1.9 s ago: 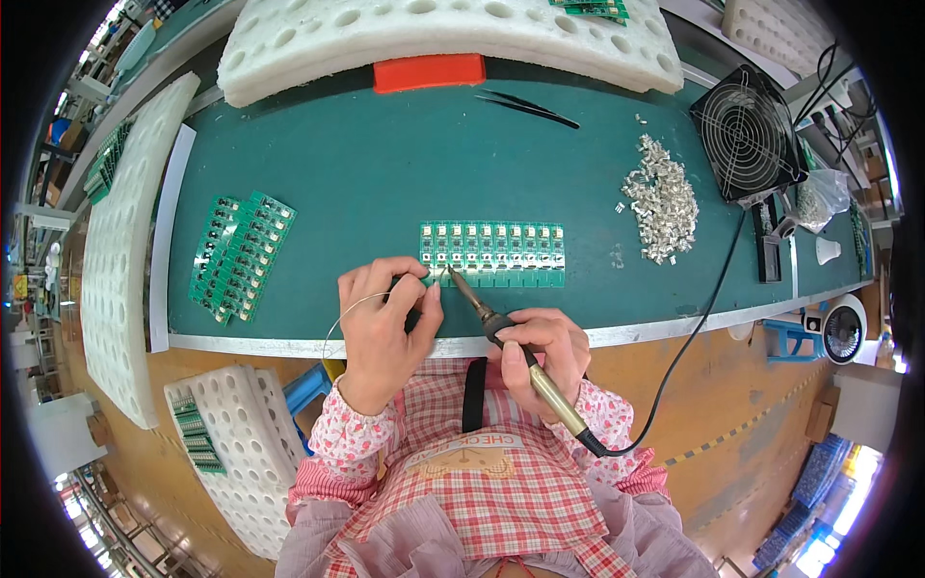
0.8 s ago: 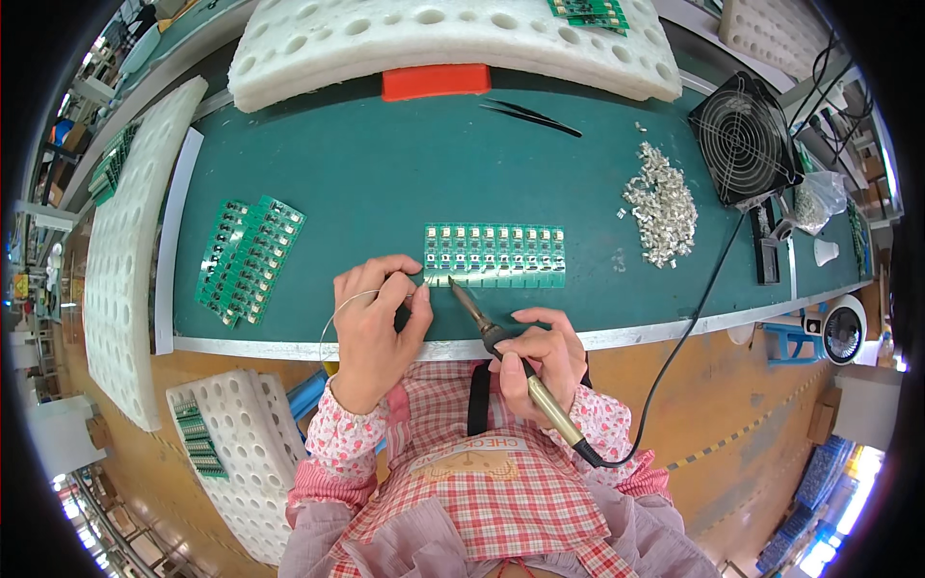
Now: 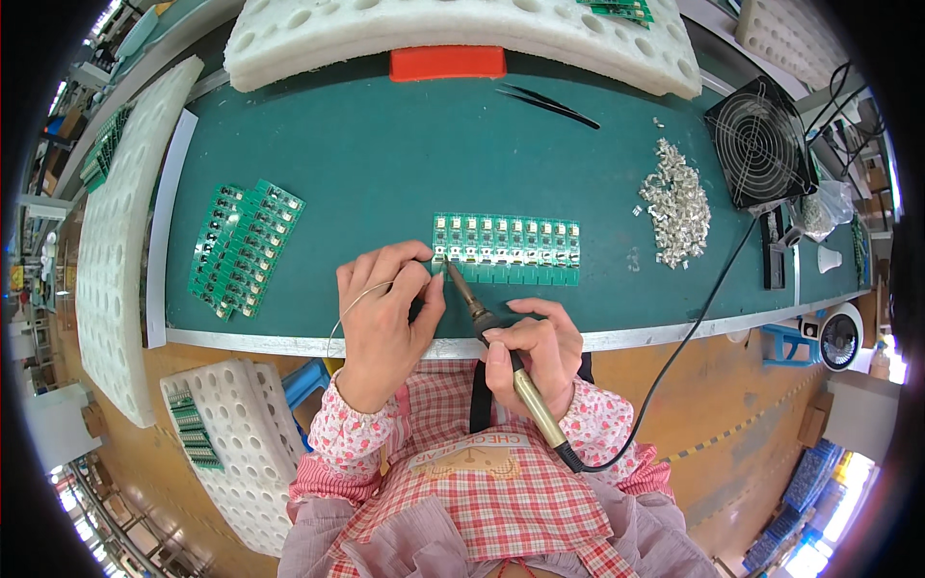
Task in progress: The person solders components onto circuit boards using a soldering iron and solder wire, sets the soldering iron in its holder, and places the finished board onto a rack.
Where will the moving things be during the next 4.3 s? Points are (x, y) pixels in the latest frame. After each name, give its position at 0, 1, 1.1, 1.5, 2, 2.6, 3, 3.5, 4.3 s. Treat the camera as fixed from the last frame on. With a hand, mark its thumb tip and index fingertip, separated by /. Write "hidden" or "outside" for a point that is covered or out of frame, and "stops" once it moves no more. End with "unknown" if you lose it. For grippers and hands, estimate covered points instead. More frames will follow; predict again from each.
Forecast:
soldering iron with gold handle: (510, 361) (526, 334) (532, 329) (559, 245) (591, 283) (617, 300) (633, 327) (616, 356) (607, 359)
thin silver solder wire: (364, 292) (406, 324) (407, 319) (439, 306) (338, 260) (394, 247) (408, 282) (419, 276) (431, 273)
green circuit board panel: (506, 250) (506, 250) (506, 250) (495, 250) (404, 229) (466, 264) stops
left hand: (427, 280)/(422, 282) (475, 335)/(462, 331) (463, 327)/(444, 328) (451, 314)/(444, 317) (432, 246)/(365, 210) (426, 304)/(477, 232) (481, 300)/(496, 275) (502, 290)/(488, 314) (510, 286)/(496, 306)
right hand: (487, 341)/(497, 340) (496, 350)/(503, 332) (504, 343)/(512, 326) (517, 283)/(565, 206) (544, 289)/(587, 236) (595, 286)/(617, 261) (605, 312)/(622, 289) (598, 339)/(611, 332) (588, 346)/(599, 340)

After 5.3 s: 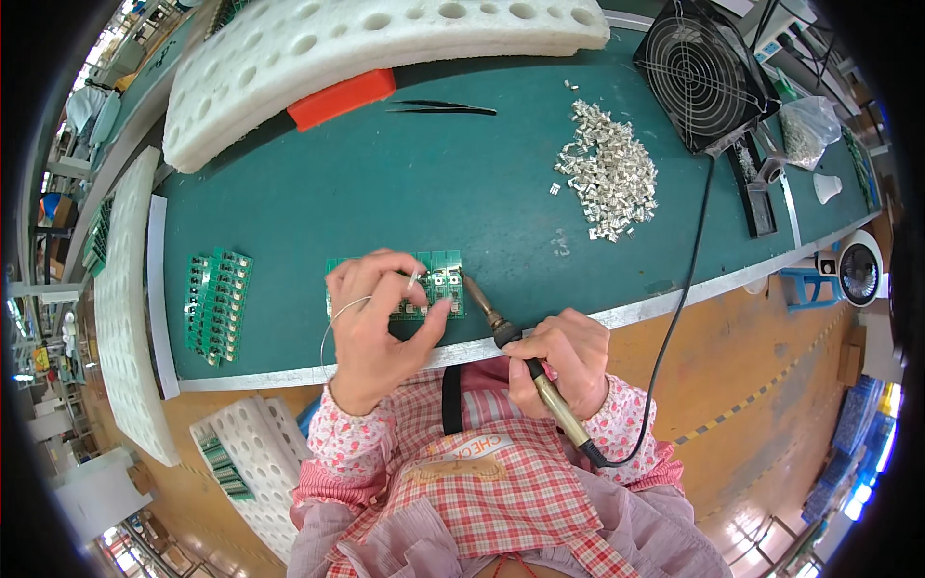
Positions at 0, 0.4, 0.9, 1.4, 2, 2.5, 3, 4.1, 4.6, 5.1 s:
soldering iron with gold handle: (529, 364) (573, 350) (543, 314) (579, 361) (548, 370) (537, 367) (527, 360) (528, 360) (515, 353) (520, 361)
thin silver solder wire: (353, 302) (344, 289) (399, 338) (338, 294) (347, 301) (349, 302) (350, 308) (347, 315) (352, 314) (341, 321)
green circuit board panel: (395, 285) (399, 284) (416, 292) (423, 289) (424, 290) (425, 289) (417, 289) stops
left hand: (431, 305)/(415, 309) (432, 316)/(414, 262) (468, 335)/(463, 314) (417, 293)/(401, 308) (427, 299)/(411, 315) (431, 299)/(415, 315) (428, 297)/(416, 310) (422, 301)/(412, 315) (426, 299)/(413, 312) (414, 304)/(404, 318)
right hand: (518, 355)/(518, 350) (558, 340)/(562, 332) (508, 328)/(514, 306) (558, 346)/(566, 330) (531, 353)/(534, 344) (523, 350)/(523, 347) (513, 346)/(512, 338) (511, 345)/(509, 339) (497, 340)/(496, 333) (505, 344)/(503, 342)

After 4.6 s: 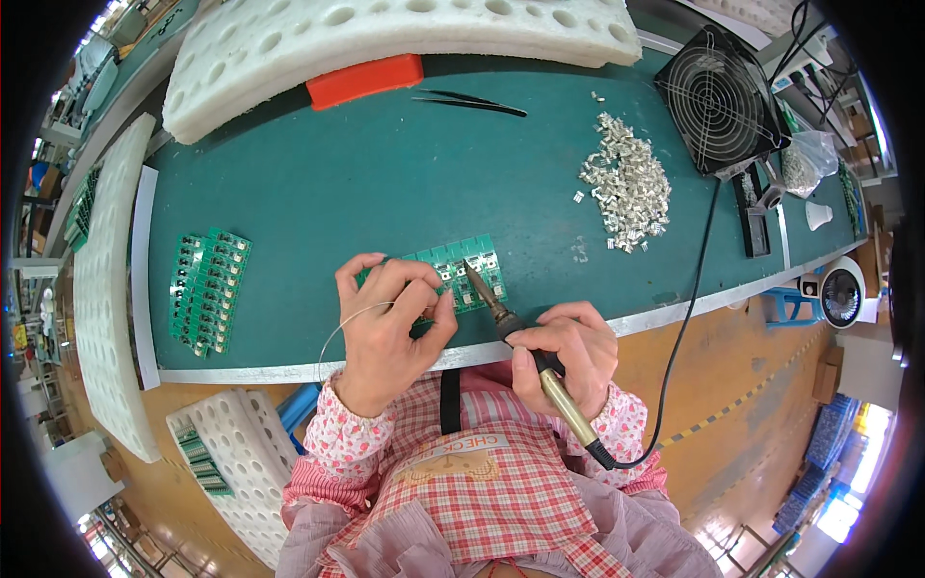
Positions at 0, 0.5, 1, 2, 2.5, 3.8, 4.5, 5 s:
soldering iron with gold handle: (533, 357) (538, 365) (535, 366) (522, 354) (544, 369) (511, 358) (512, 371) (501, 356)
thin silver solder wire: (360, 309) (348, 316) (347, 313) (349, 312) (325, 306) stops
left hand: (439, 297)/(427, 311) (427, 302)/(417, 316) (429, 297)/(415, 313) (428, 299)/(415, 313) (404, 296)/(391, 309) (408, 299)/(396, 307) (395, 302)/(384, 310) (399, 300)/(388, 306)
right hand: (514, 343)/(517, 336) (521, 347)/(523, 345) (519, 349)/(519, 346) (501, 340)/(507, 341) (525, 351)/(524, 347) (494, 342)/(491, 337) (496, 358)/(495, 352) (484, 343)/(481, 339)

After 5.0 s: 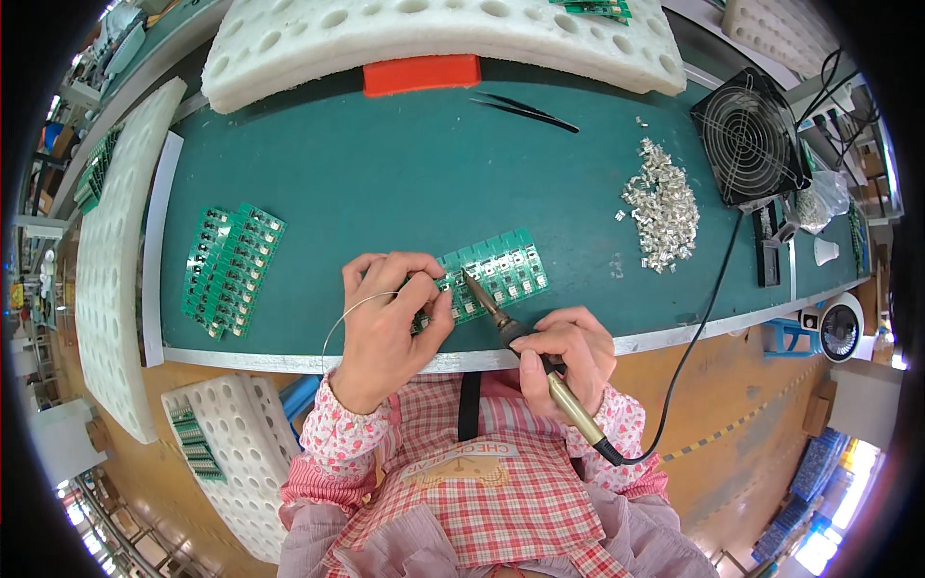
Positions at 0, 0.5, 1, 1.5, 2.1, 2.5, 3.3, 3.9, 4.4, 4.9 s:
soldering iron with gold handle: (538, 361) (534, 365) (545, 378) (524, 365) (520, 368) (539, 377) (519, 369) (540, 376) (543, 374) (786, 345)
thin silver solder wire: (361, 301) (358, 304) (350, 302) (356, 304) (340, 314) (331, 309) (357, 299) (346, 298) (357, 293) (358, 250)
left hand: (438, 298)/(427, 303) (431, 298)/(422, 307) (421, 299)/(412, 307) (429, 297)/(419, 304) (424, 320)/(399, 310) (410, 306)/(393, 312) (430, 294)/(421, 300) (421, 294)/(409, 303) (445, 311)/(417, 298) (423, 313)/(392, 277)
right hand: (521, 347)/(521, 343) (516, 351)/(518, 348) (529, 362)/(530, 357) (506, 351)/(508, 349) (500, 350)/(503, 351) (519, 363)/(521, 359) (502, 357)/(506, 356) (522, 360)/(525, 357) (525, 358)/(527, 355) (799, 330)/(792, 329)

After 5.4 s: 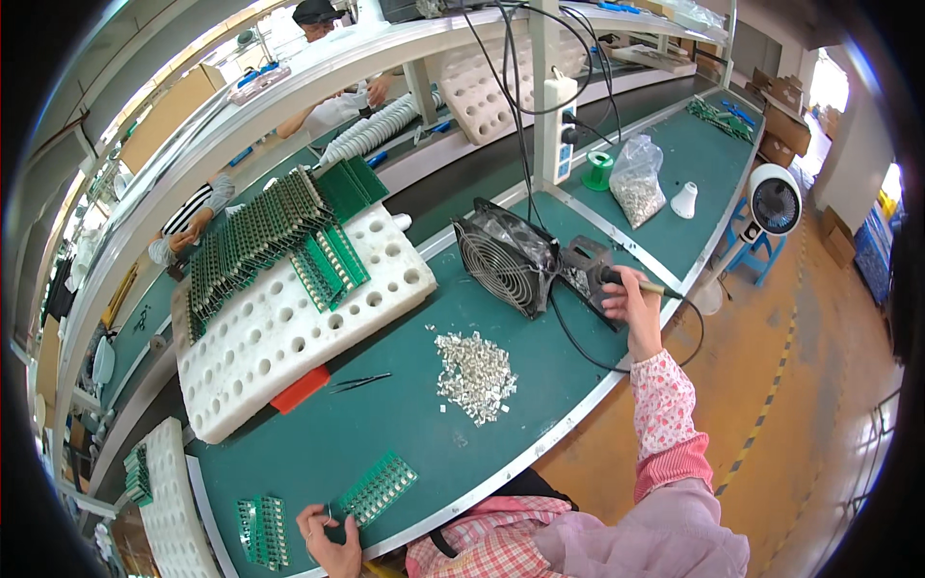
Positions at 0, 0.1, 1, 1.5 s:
small white plastic cone: (400, 221) (400, 221) (422, 181) (433, 162)
left hand: (350, 518)/(336, 523) (344, 528)/(335, 535) (355, 539)/(360, 556) (354, 533)/(359, 551)
right hand: (625, 269)/(615, 273) (632, 281)/(615, 284) (441, 235)/(407, 210) (464, 170)/(455, 146)

